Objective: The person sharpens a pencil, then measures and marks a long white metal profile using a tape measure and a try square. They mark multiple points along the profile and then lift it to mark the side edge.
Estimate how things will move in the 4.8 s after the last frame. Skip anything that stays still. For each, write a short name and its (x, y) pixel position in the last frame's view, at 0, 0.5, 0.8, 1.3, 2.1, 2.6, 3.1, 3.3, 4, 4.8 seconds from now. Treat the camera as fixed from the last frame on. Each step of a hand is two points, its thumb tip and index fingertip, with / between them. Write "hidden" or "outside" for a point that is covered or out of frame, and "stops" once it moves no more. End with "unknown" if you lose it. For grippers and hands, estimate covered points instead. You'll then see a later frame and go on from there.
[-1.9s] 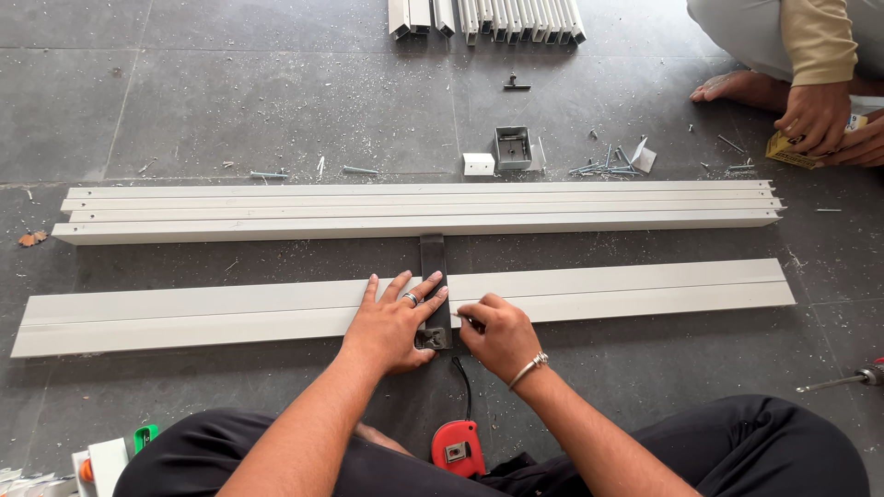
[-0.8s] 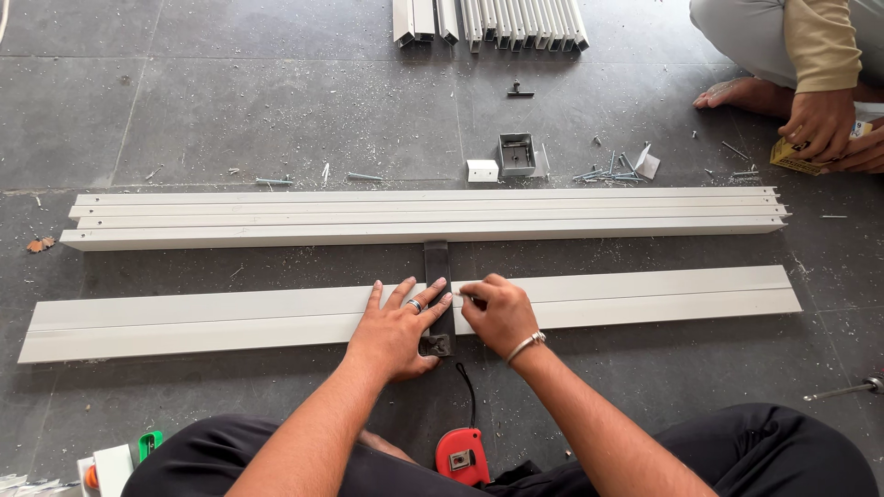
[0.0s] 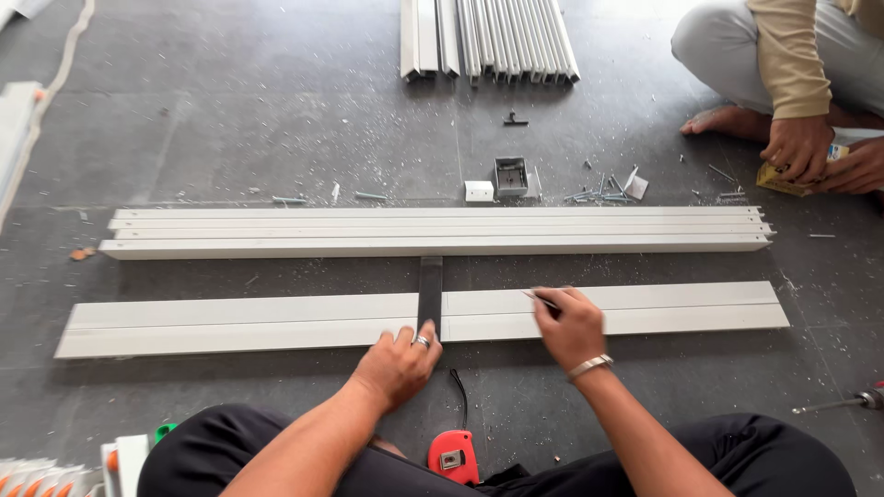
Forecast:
short dark pencil: (543, 300) (522, 334) (505, 339) (471, 350) (589, 308) (575, 317) (558, 316) (558, 317) (557, 316) (504, 303)
black try square: (430, 301) (494, 382) (512, 422) (561, 431) stops
red tape measure: (452, 457) (452, 457) (463, 433) (481, 396) (608, 334) (587, 334) (572, 339) (573, 338) (570, 338) (522, 341)
left hand: (423, 362)/(431, 333) (484, 392)/(488, 370) (483, 446)/(460, 388) (447, 369)/(478, 381) (217, 340)/(214, 351) (475, 397)/(449, 343) (484, 404)/(452, 345) (484, 400)/(451, 342) (483, 392)/(452, 344) (484, 396)/(466, 338)
right hand: (536, 298)/(534, 290) (531, 349)/(516, 338) (528, 406)/(519, 390) (466, 427)/(461, 354) (592, 338)/(584, 326) (571, 334)/(576, 336) (557, 332)/(563, 338) (556, 332)/(563, 339) (556, 332)/(563, 337) (490, 336)/(492, 308)

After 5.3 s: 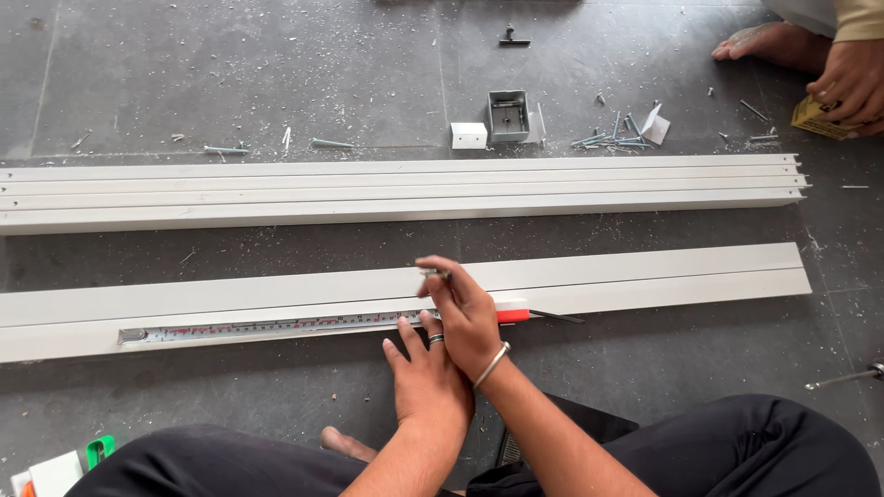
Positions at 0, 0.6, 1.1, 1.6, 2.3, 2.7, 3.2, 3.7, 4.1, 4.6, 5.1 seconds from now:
short dark pencil: (434, 272) (495, 279) (492, 279) (492, 278) (489, 281) (488, 290) (489, 289) (491, 293) (491, 293) (491, 290) (485, 286)
red tape measure: (508, 312) (508, 312) (568, 300) stops
left hand: (459, 378)/(444, 324) (441, 334)/(424, 307) (415, 306)/(403, 311) (411, 303)/(401, 311) (411, 306)/(400, 311) (414, 306)/(401, 311) (413, 305)/(401, 312) (414, 306)/(401, 310) (413, 305)/(400, 307) (414, 304)/(398, 307) (401, 306)/(378, 302)
right hand: (434, 274)/(424, 257) (491, 281)/(484, 278) (487, 281)/(480, 276) (485, 281)/(479, 276) (484, 283)/(478, 279) (485, 292)/(477, 292) (487, 292)/(478, 292) (489, 296)/(480, 296) (489, 296)/(479, 296) (487, 292)/(478, 291) (482, 289)/(473, 287)

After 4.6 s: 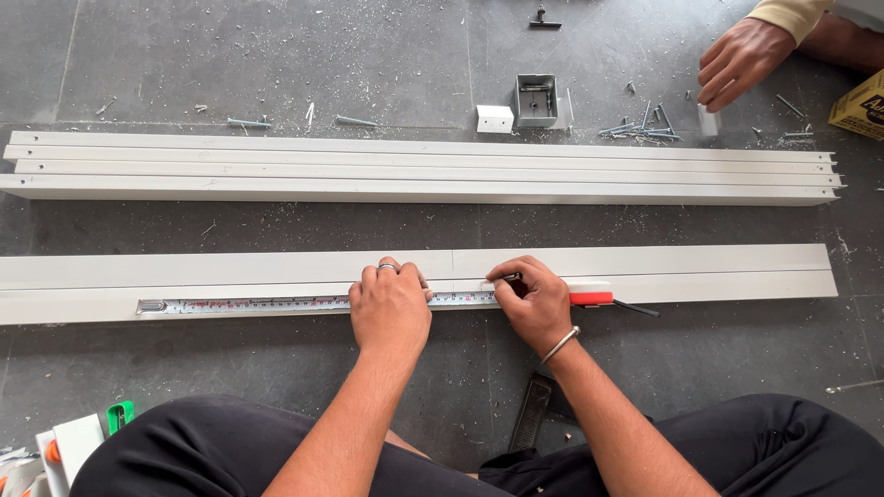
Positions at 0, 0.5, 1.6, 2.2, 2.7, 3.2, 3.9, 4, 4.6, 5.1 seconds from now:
short dark pencil: (506, 279) (499, 275) (454, 287) (452, 287) (475, 268) (484, 318) hidden hidden hidden (521, 235)
black try square: (540, 400) (540, 400) (540, 400) (540, 400) (540, 400) (540, 400) (518, 390) (515, 391) (501, 419) (445, 266)
red tape measure: (588, 294) (583, 294) (541, 293) (540, 294) (544, 303) (493, 363) (467, 386) (470, 396) stops
left hand: (427, 289)/(411, 291) (414, 290)/(390, 285) (402, 293)/(394, 283) (401, 290)/(395, 281) (399, 286)/(396, 280) (413, 317)/(408, 307) (427, 354)/(425, 345) (422, 349)/(421, 337) (483, 367)/(480, 342) (430, 309)/(411, 248)
right hand: (501, 281)/(492, 279) (496, 277)/(487, 275) (449, 290)/(440, 284) (448, 288)/(439, 283) (472, 290)/(460, 268) (479, 344)/(478, 331) (540, 372)/(536, 337) (533, 375)/(531, 342) (512, 366)/(509, 336) (510, 310)/(509, 234)

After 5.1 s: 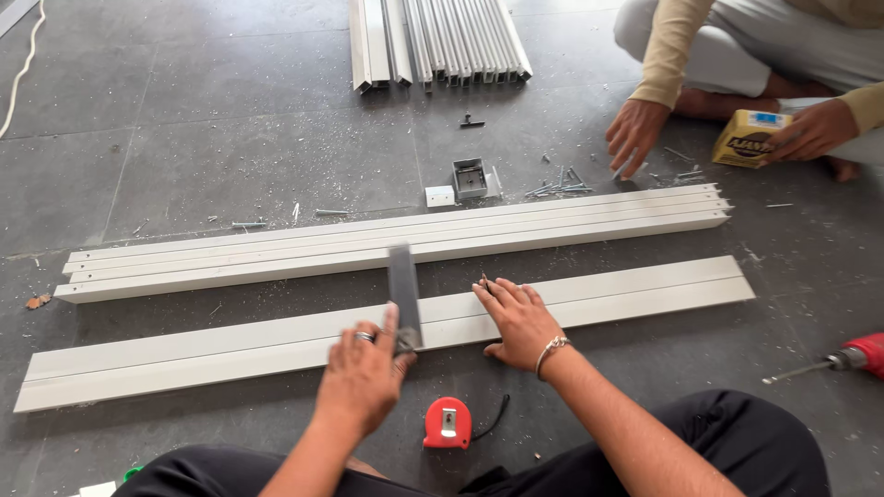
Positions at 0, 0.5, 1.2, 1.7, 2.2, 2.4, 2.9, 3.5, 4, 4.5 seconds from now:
short dark pencil: (486, 283) (482, 286) (484, 285) (485, 284) (489, 285) (496, 306) (467, 328) (465, 336) (464, 328) (464, 304)
black try square: (403, 300) (423, 315) stops
left hand: (412, 356)/(389, 304) (418, 380)/(421, 334) (432, 385)/(434, 338) (435, 380)/(434, 334) stops
right hand: (489, 352)/(476, 283) (492, 348)/(475, 292) (493, 350)/(477, 292) (493, 349)/(476, 291) (487, 346)/(475, 285) (478, 309)/(473, 295) (463, 332)/(457, 325) (461, 337)/(455, 328) (460, 334)/(455, 326) (459, 307)/(454, 302)

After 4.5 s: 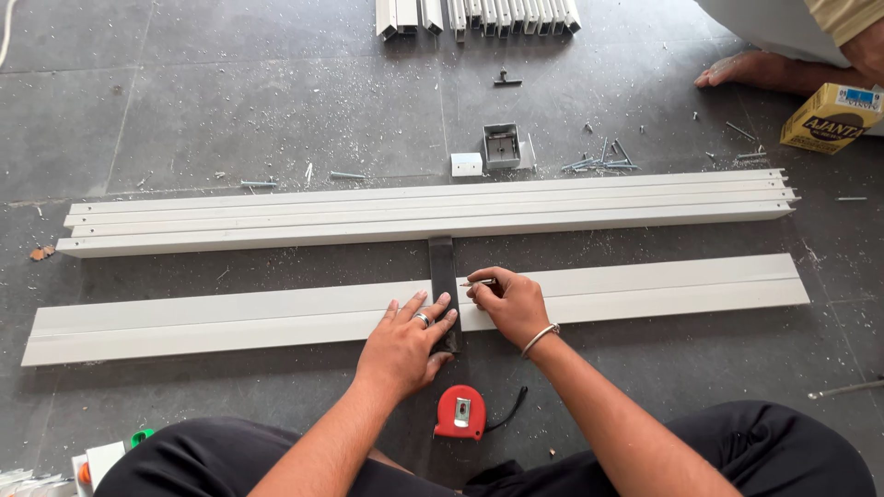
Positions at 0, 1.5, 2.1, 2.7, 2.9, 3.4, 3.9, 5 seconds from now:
short dark pencil: (481, 283) (490, 258) (486, 261) (461, 288) (441, 312) (443, 319) (441, 319) (435, 286)
black try square: (443, 291) (447, 291) (400, 294) stops
left hand: (447, 359)/(452, 313) (452, 359)/(455, 311) (400, 361)/(403, 314) (399, 358)/(404, 313) (399, 355)/(407, 311) stops
right hand: (476, 286)/(470, 280) (485, 271)/(476, 259) (482, 291)/(476, 267) (463, 294)/(453, 276) (437, 314)/(430, 305) (435, 318)/(429, 312) (436, 322)/(429, 317) (431, 284)/(425, 276)

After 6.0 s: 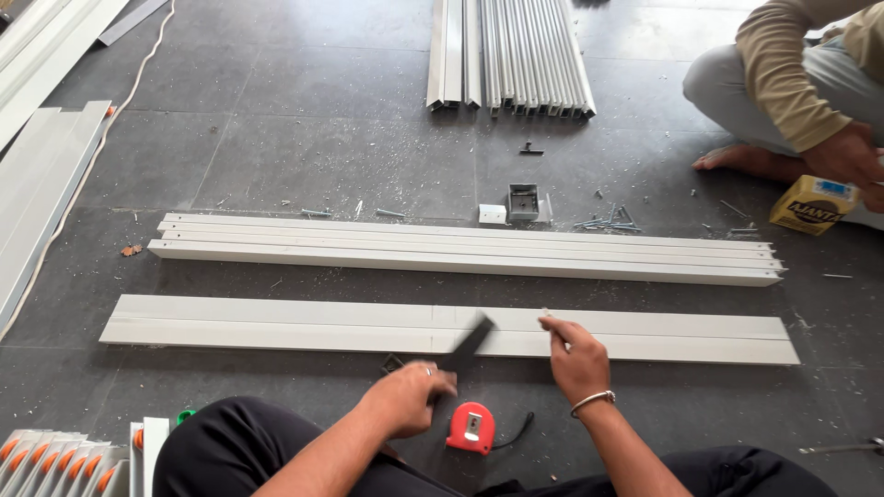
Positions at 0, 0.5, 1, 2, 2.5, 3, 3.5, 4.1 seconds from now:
short dark pencil: (551, 322) (527, 293) (504, 291) outside outside outside outside outside
black try square: (453, 358) (450, 413) (450, 413) hidden hidden hidden hidden hidden
long white metal profile: (447, 341) (453, 343) (450, 345) outside outside outside outside outside
left hand: (427, 405)/(449, 391) (423, 368)/(425, 359) (427, 346)/(422, 336) outside outside outside outside outside
right hand: (548, 325)/(536, 315) (511, 321)/(517, 294) (514, 330)/(502, 297) (716, 25)/outside outside outside outside outside

